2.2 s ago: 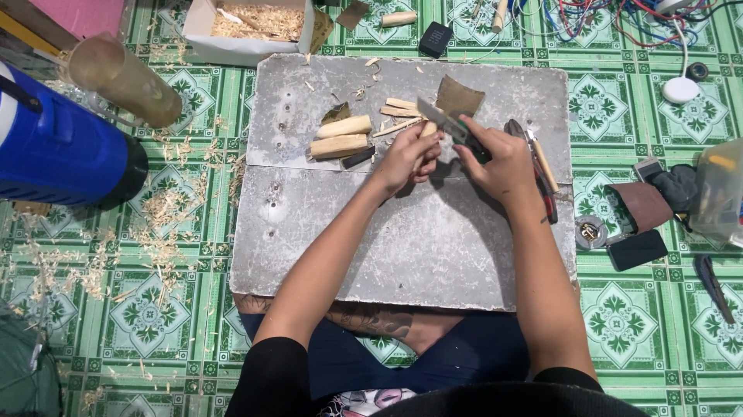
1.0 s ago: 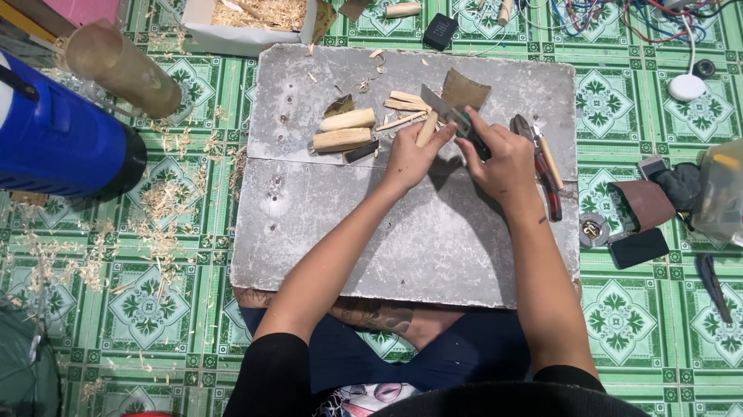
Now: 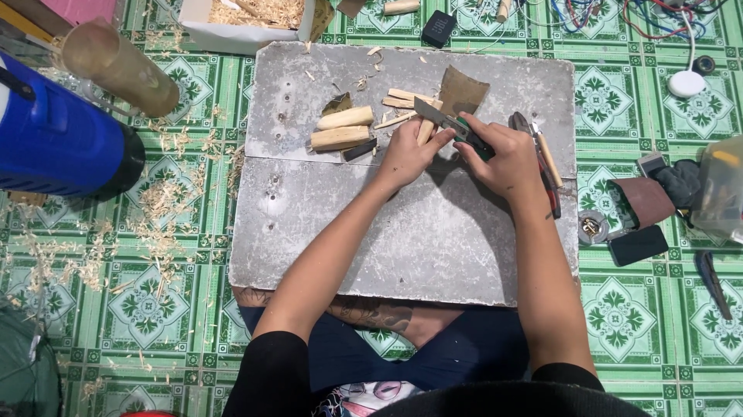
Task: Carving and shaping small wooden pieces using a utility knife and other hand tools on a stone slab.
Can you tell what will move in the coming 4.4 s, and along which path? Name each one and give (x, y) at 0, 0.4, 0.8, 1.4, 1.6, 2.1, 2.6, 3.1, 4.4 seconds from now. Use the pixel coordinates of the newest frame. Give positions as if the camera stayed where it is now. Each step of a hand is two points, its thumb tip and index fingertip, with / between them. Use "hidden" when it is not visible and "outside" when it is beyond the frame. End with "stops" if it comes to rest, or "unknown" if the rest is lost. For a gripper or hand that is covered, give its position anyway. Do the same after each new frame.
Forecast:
tapered pale wooden stick: (427, 125) (425, 125) (422, 122) (423, 127) (423, 125) (415, 123) (428, 126) (435, 109) (440, 105)
left hand: (450, 131)/(430, 144) (452, 129)/(427, 147) (449, 127)/(428, 134) (452, 132)/(427, 144) (452, 130)/(424, 144) (414, 117)/(426, 114) (429, 116)/(438, 104) (453, 138)/(457, 105) (450, 130)/(433, 139)
right hand: (460, 145)/(461, 116) (457, 143)/(460, 112) (460, 142)/(467, 109) (460, 145)/(459, 116) (457, 143)/(461, 113) (460, 135)/(472, 104) (459, 136)/(469, 105) (459, 152)/(458, 122) (458, 147)/(457, 117)

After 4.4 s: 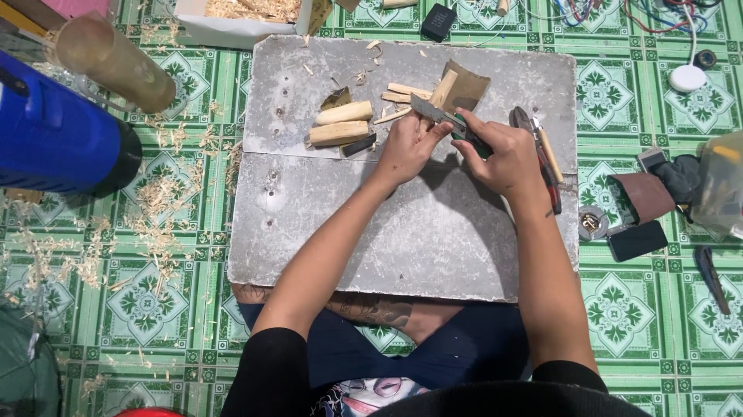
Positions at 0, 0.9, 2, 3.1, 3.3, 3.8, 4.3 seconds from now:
green-handled utility knife: (453, 123) (459, 114) (461, 116) (461, 115) (458, 111) (458, 166) (460, 182)
tapered pale wooden stick: (439, 100) (435, 107) (450, 91) (444, 83) (440, 86) (431, 160) (428, 188)
left hand: (449, 125)/(432, 134) (461, 114)/(435, 136) (435, 114)/(447, 96) (429, 106)/(444, 99) (429, 106)/(442, 111) (439, 186)/(439, 190) (430, 212)/(430, 222)
right hand: (456, 142)/(456, 112) (461, 136)/(466, 106) (458, 133)/(464, 101) (454, 131)/(466, 109) (461, 134)/(472, 113) (467, 182)/(478, 178) (471, 180)/(482, 182)

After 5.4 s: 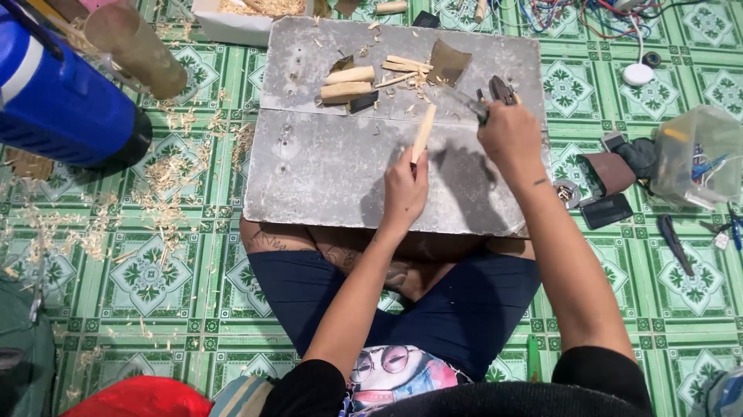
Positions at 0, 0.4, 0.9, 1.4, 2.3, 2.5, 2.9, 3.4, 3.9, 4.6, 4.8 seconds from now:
green-handled utility knife: (479, 110) (445, 148) (465, 140) (447, 143) (443, 146) (480, 118) (443, 146) (455, 132) (490, 101) (447, 146) (484, 114)
left hand: (424, 152)/(424, 161) (425, 151)/(423, 166) (427, 142)/(433, 152) (421, 145)/(427, 160) (423, 147)/(421, 162) (425, 151)/(421, 152) (423, 151)/(420, 163) (420, 151)/(416, 143) (428, 158)/(426, 151) (421, 150)/(421, 169) (416, 161)/(418, 158)
right hand: (488, 110)/(496, 121) (450, 150)/(462, 156) (469, 133)/(473, 137) (449, 145)/(461, 144) (449, 146)/(458, 150) (487, 120)/(490, 123) (452, 157)/(460, 152) (457, 140)/(468, 139) (501, 115)/(508, 118) (455, 147)/(462, 149) (493, 108)/(498, 123)

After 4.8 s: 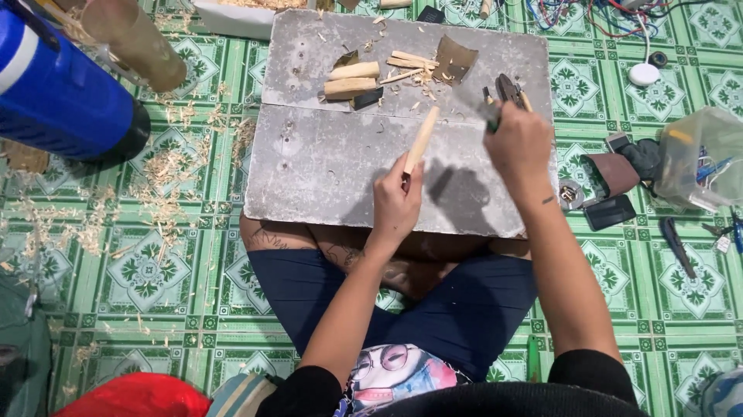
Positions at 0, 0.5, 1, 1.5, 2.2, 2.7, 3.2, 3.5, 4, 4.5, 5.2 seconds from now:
green-handled utility knife: (489, 115) (444, 153) (469, 149) (465, 127) (447, 152) (444, 156) (489, 106) (447, 157) (488, 131) (488, 163) (511, 184)
tapered pale wooden stick: (421, 139) (427, 134) (429, 136) (427, 137) (429, 138) (420, 133) (434, 144) (420, 126) (427, 136) (439, 173) (466, 172)
left hand: (420, 162)/(421, 158) (426, 158)/(421, 181) (427, 158)/(425, 152) (426, 155)/(427, 152) (424, 160)/(430, 163) (413, 157)/(417, 160) (429, 166)/(432, 164) (414, 158)/(408, 143) (424, 163)/(419, 146) (423, 185)/(429, 180) (400, 164)/(393, 140)
right hand: (498, 109)/(503, 124) (448, 159)/(461, 158) (474, 155)/(483, 157) (471, 135)/(474, 135) (452, 140)/(462, 153) (445, 155)/(460, 164) (497, 114)/(498, 125) (455, 161)/(466, 164) (487, 137)/(497, 148) (457, 174)/(454, 163) (491, 178)/(484, 170)

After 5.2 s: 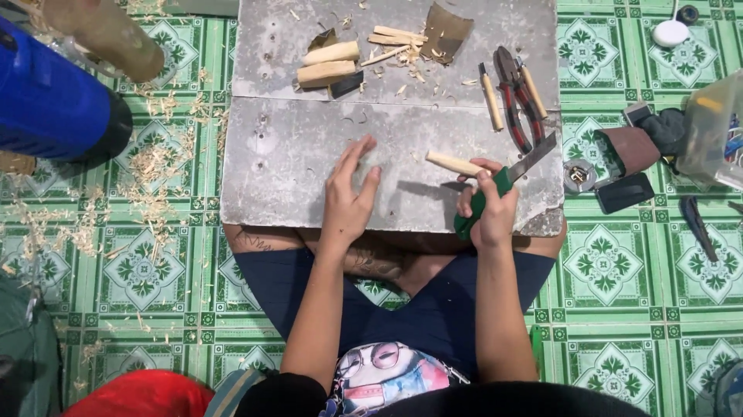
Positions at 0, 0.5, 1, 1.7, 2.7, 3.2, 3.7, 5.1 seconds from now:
green-handled utility knife: (506, 177) (488, 179) (498, 187) (450, 179) (454, 170) (456, 118) (415, 52) (401, 75)
tapered pale wooden stick: (456, 164) (441, 174) (427, 147) (421, 143) (425, 146) (407, 127) (393, 46) (381, 65)
left hand: (377, 167)/(370, 138) (426, 181)/(427, 156) (416, 156)/(410, 150) (410, 150)/(414, 141) (415, 155)/(420, 147) (397, 134)/(401, 131) (385, 58)/(385, 50) (391, 87)/(387, 70)
right hand: (484, 171)/(477, 162) (467, 176)/(456, 168) (484, 204)/(482, 183) (447, 211)/(448, 215) (455, 204)/(452, 209) (446, 154)/(450, 169) (417, 73)/(417, 38) (406, 88)/(405, 63)

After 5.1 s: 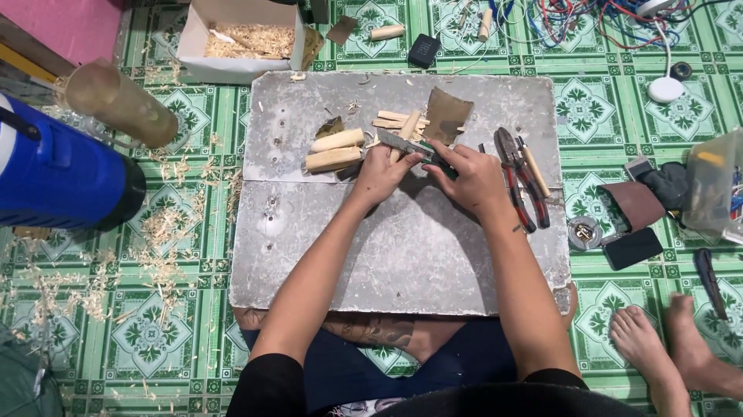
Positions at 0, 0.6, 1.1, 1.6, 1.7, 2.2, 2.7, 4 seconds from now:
left hand: (415, 159)/(409, 139) (420, 154)/(402, 165) (429, 142)/(406, 164) (422, 156)/(410, 160) (419, 159)/(411, 161) (431, 159)/(405, 169) (429, 157)/(404, 169) (430, 148)/(402, 171)

